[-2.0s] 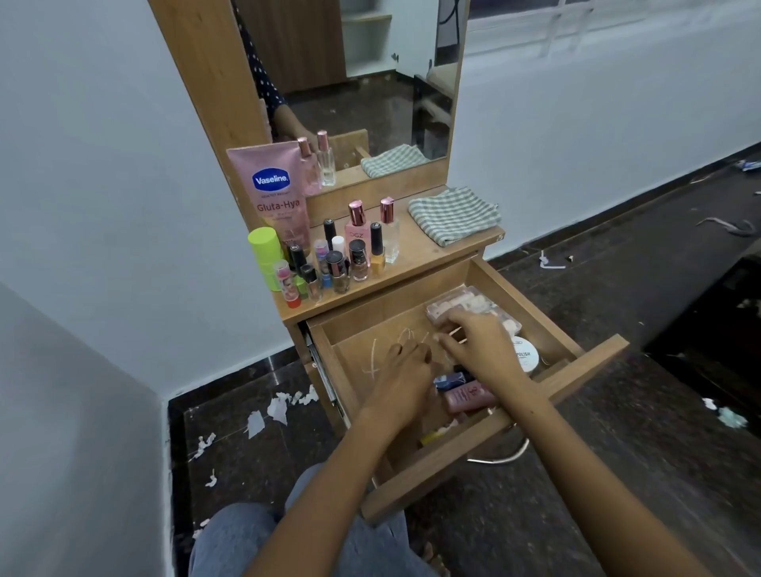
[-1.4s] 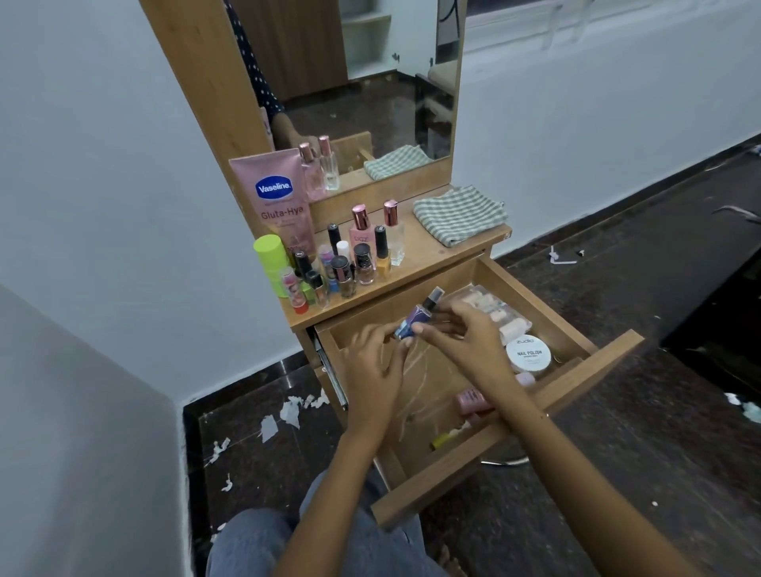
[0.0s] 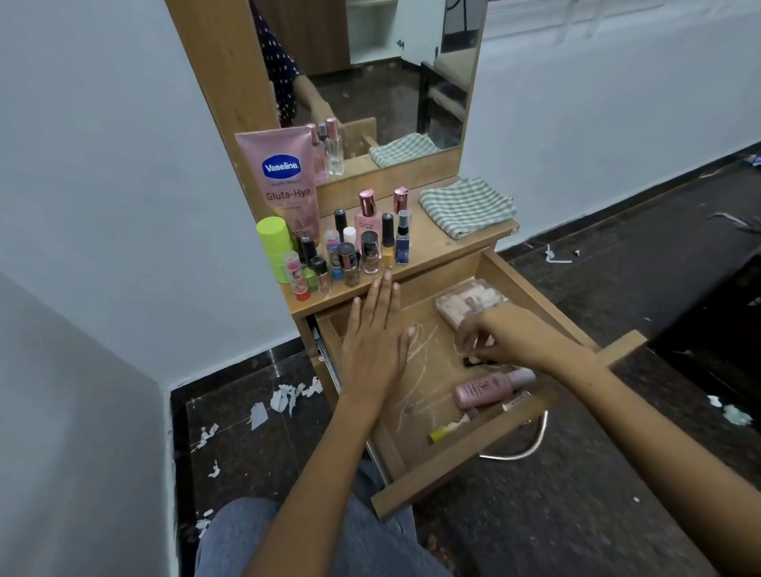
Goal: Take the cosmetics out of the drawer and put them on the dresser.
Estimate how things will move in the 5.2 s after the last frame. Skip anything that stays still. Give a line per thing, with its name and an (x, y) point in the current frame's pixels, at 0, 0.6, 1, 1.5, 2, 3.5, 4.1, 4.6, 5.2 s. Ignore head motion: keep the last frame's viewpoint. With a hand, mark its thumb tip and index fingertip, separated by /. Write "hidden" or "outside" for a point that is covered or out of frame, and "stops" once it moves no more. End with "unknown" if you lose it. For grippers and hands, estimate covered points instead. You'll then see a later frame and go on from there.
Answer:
pink bottle with white cap: (492, 388) (480, 390) (433, 303) (389, 276) (349, 121) (330, 198) stops
clear plastic box: (473, 306) (473, 306) (473, 306) (473, 306) (473, 306) (478, 314) (477, 314) (458, 319) (456, 202)
left hand: (407, 323)/(388, 285) (406, 322)/(389, 284) (381, 318)/(368, 298) (380, 244)/(371, 216) (326, 210)/(325, 171) (410, 344)/(413, 331) (410, 359)/(415, 339) (408, 357)/(412, 341) (447, 322)/(436, 272)
right hand: (474, 352)/(461, 347) (465, 398)/(460, 382) (445, 297)/(447, 281) (380, 298)/(384, 267) (347, 141)/(348, 61) (475, 314)/(472, 303) (448, 337)/(488, 292) (439, 344)/(472, 304) (433, 234)/(470, 186)

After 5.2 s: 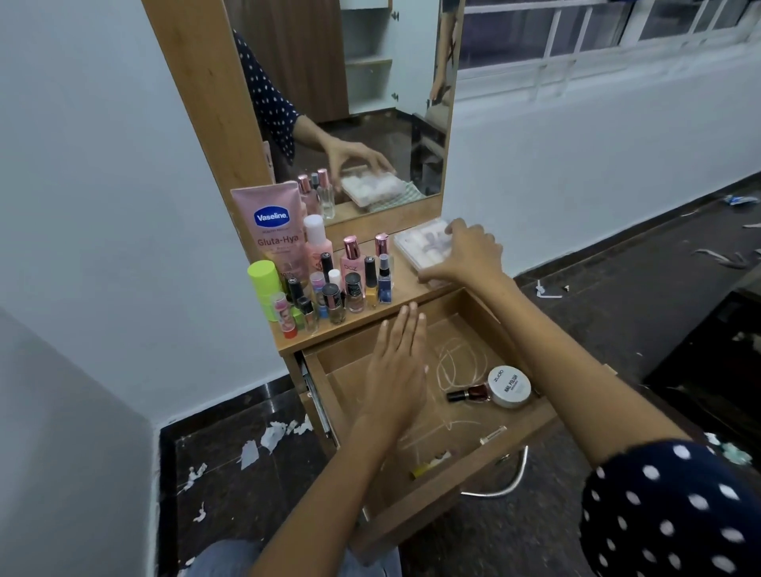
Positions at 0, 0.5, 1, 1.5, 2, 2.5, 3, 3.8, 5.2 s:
clear plastic box: (429, 247) (415, 255) stops
dark nail polish bottle: (468, 394) (468, 394) (457, 392) (428, 370) (399, 284) stops
yellow lip balm tube: (429, 465) (429, 465) (429, 465) (429, 465) (429, 465) (429, 465) (428, 466) (409, 423) (272, 326)
left hand: (427, 359)/(415, 311) (423, 348)/(408, 303) (400, 384)/(400, 364) (397, 383)/(394, 355) (398, 381)/(387, 348) (398, 379)/(385, 346) (395, 376)/(385, 345) (379, 374)/(370, 343) (283, 336)/(271, 328)
right hand: (413, 275)/(447, 231) (429, 278)/(451, 263) (456, 400)/(448, 384) (428, 377)/(431, 362) (396, 284)/(402, 272) (400, 287)/(406, 272) (449, 444)/(439, 443) (420, 425)/(412, 411) (357, 377)/(357, 377)

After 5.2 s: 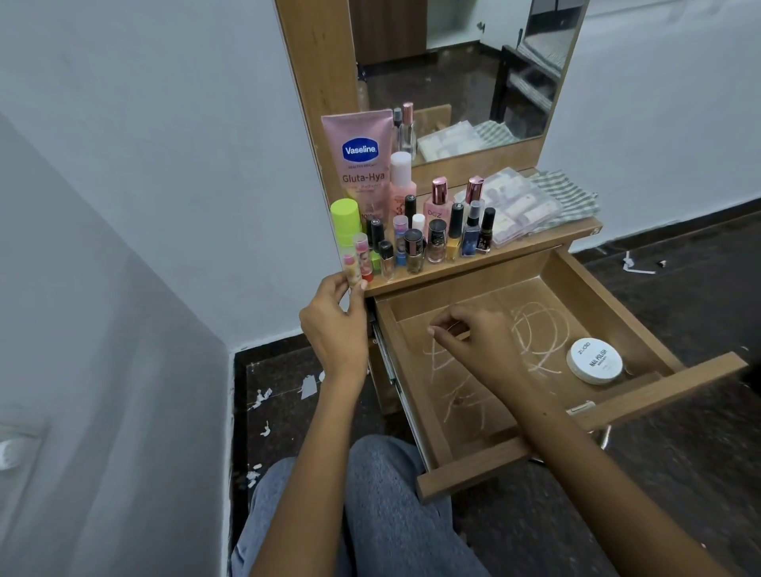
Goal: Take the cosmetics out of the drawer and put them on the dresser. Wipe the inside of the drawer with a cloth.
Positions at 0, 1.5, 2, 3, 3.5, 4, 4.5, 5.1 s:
round white jar: (594, 360) (556, 261) (503, 198) stops
green checkered cloth: (564, 196) (564, 196) (555, 186) (572, 236) (548, 293) (492, 324) (521, 314) (454, 380)
left hand: (361, 279)/(349, 269) (495, 328)/(497, 292) (537, 275)/(531, 226) (519, 275)/(531, 218) (415, 355)/(412, 315) (420, 366)/(411, 317) stops
right hand: (431, 330)/(431, 330) (541, 285)/(553, 241) (549, 195)/(554, 170) (598, 264)/(576, 263) (553, 292)/(538, 287) (459, 339)/(465, 315) (480, 326)/(486, 297) (461, 408)/(427, 382)

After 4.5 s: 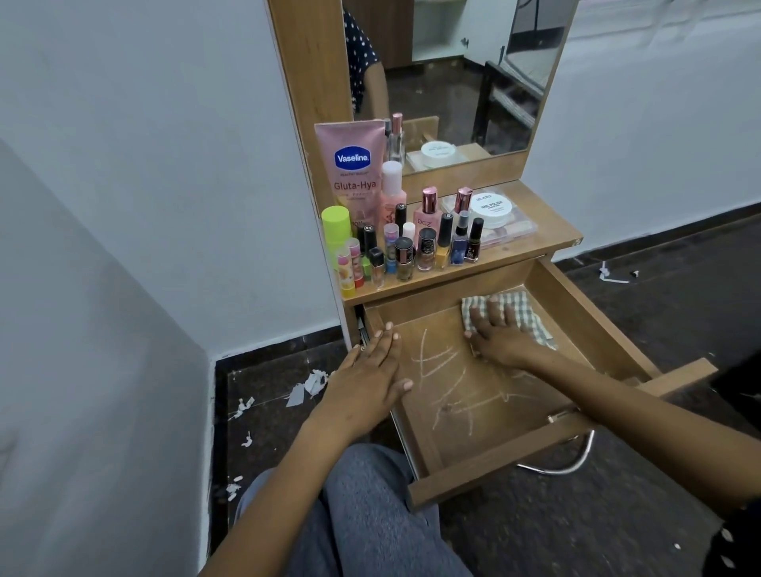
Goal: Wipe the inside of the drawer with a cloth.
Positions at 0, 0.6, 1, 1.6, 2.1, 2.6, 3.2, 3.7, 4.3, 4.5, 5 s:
green checkered cloth: (507, 321) (442, 387) (424, 336) (517, 316) (454, 343) (515, 311) (507, 317) (530, 348) (478, 378) (504, 361) (465, 369)
left hand: (410, 375)/(398, 326) (410, 375)/(401, 326) (410, 374)/(400, 326) (433, 364)/(407, 321) (430, 341)/(409, 312) (431, 340)/(411, 314) (430, 340)/(409, 315) (429, 340)/(410, 313) (430, 339)/(413, 315) (432, 339)/(414, 314) (408, 358)/(390, 317)
right hand: (467, 333)/(473, 304) (449, 415)/(416, 389) (406, 372)/(387, 342) (488, 328)/(494, 301) (439, 394)/(424, 340) (478, 323)/(499, 311) (456, 336)/(482, 299) (487, 344)/(514, 313) (428, 407)/(425, 359) (478, 375)/(468, 339) (456, 385)/(427, 351)

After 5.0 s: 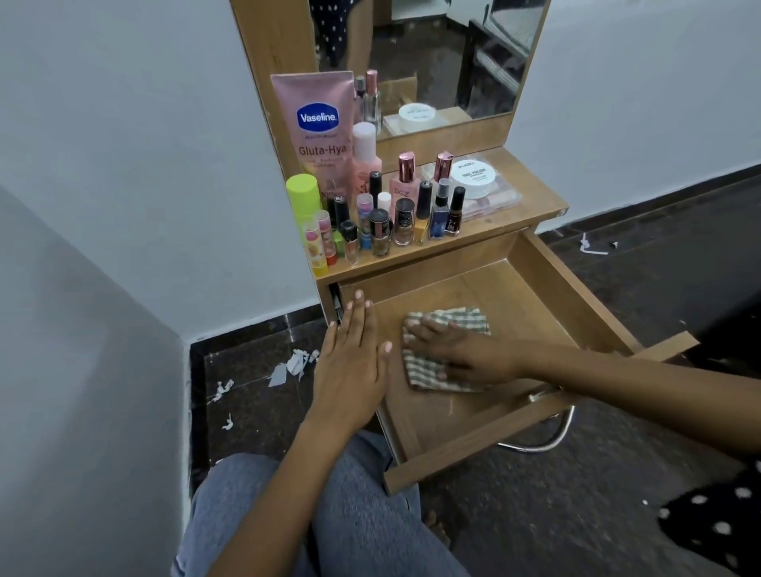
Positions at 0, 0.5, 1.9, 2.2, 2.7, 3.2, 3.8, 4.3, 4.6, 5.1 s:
green checkered cloth: (446, 347) (410, 328) (530, 339) (530, 333) (537, 343) (509, 297) (544, 331) (501, 282) (503, 280) (540, 288)
left hand: (386, 340)/(366, 295) (377, 341)/(358, 309) (381, 339)/(358, 309) (403, 326)/(385, 294) (412, 318)/(392, 289) (413, 321)/(397, 296) (414, 319)/(397, 297) (417, 321)/(399, 298) (417, 323)/(400, 300) (464, 317)/(445, 284)
right hand: (437, 364)/(407, 330) (398, 345)/(373, 312) (522, 345)/(530, 381) (470, 344)/(496, 321) (466, 355)/(520, 325) (436, 323)/(479, 286) (462, 342)/(517, 309) (460, 297)/(477, 267) (493, 289)/(485, 276) (550, 278)/(537, 282)

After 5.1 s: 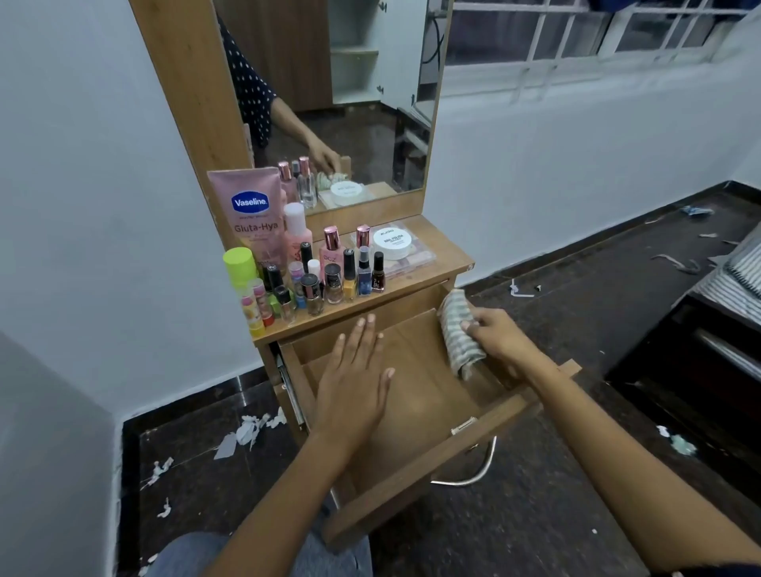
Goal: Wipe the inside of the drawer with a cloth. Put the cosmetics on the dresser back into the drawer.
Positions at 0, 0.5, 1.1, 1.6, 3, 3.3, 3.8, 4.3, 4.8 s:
yellow lip balm tube: (252, 315) (252, 315) (252, 315) (252, 315) (312, 363) stops
green checkered cloth: (459, 333) (435, 214) (436, 237) stops
pink and red lip balm tube: (263, 303) (263, 303) (263, 303) (263, 303) (263, 303) (263, 303) (262, 302) (308, 339) (337, 354)
left hand: (391, 364)/(375, 335) (429, 323)/(415, 282) (396, 344)/(384, 326) (275, 349)/(268, 336) (256, 331)/(243, 322) (261, 324)/(249, 313) (277, 309)/(254, 302) (308, 353)/(302, 341) (285, 362)/(281, 350)
right hand: (465, 324)/(455, 328) (446, 218)/(444, 221) (418, 261)/(417, 248) (322, 351)/(313, 344) (317, 366)/(311, 358) (315, 371)/(310, 360) (345, 365)/(339, 352) (301, 357)/(300, 335) (337, 362)/(339, 358)

